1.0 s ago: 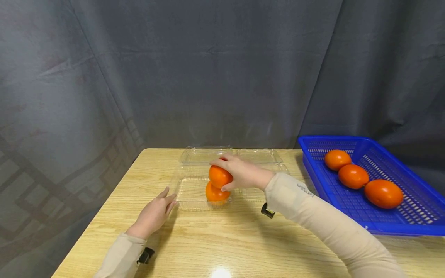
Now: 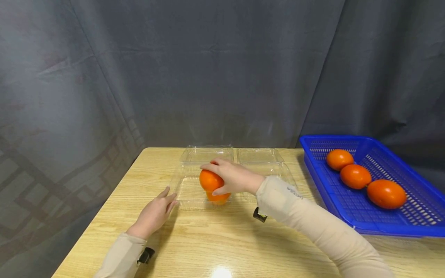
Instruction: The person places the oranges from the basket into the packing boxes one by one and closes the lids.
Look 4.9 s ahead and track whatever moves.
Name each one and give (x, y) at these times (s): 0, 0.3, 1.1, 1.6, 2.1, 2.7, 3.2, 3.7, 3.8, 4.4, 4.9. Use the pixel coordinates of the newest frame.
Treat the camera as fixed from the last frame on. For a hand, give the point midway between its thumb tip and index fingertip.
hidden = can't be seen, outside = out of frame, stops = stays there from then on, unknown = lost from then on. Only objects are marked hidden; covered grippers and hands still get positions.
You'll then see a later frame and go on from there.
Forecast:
orange: (211, 180) (208, 182) (201, 185) (198, 184) (197, 182) (194, 183) (193, 186) (193, 188) stops
right hand: (208, 183) (205, 185) (197, 188) (194, 186) (192, 184) (190, 183) (188, 187) stops

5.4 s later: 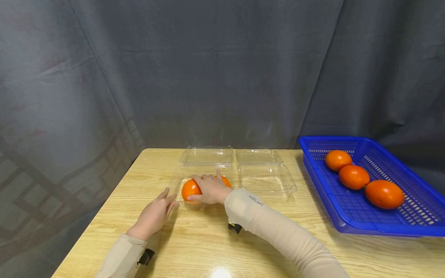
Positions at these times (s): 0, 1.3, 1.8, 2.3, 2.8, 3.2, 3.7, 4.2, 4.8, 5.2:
right hand: (190, 189) (197, 186) (204, 184) (214, 182) (223, 181) (231, 178) (243, 175) (253, 173) (264, 170) (271, 166)

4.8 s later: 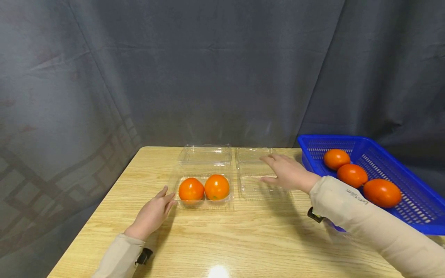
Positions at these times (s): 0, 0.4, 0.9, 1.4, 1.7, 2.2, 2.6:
right hand: (263, 169) (270, 165) (281, 160) (292, 156) (300, 153) (317, 148) (326, 148)

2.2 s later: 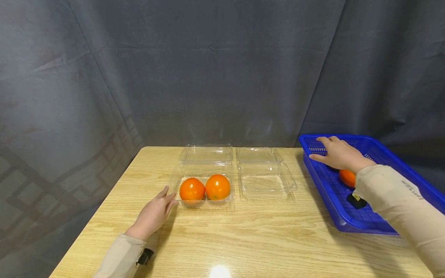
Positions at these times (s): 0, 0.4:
right hand: (318, 148) (328, 147)

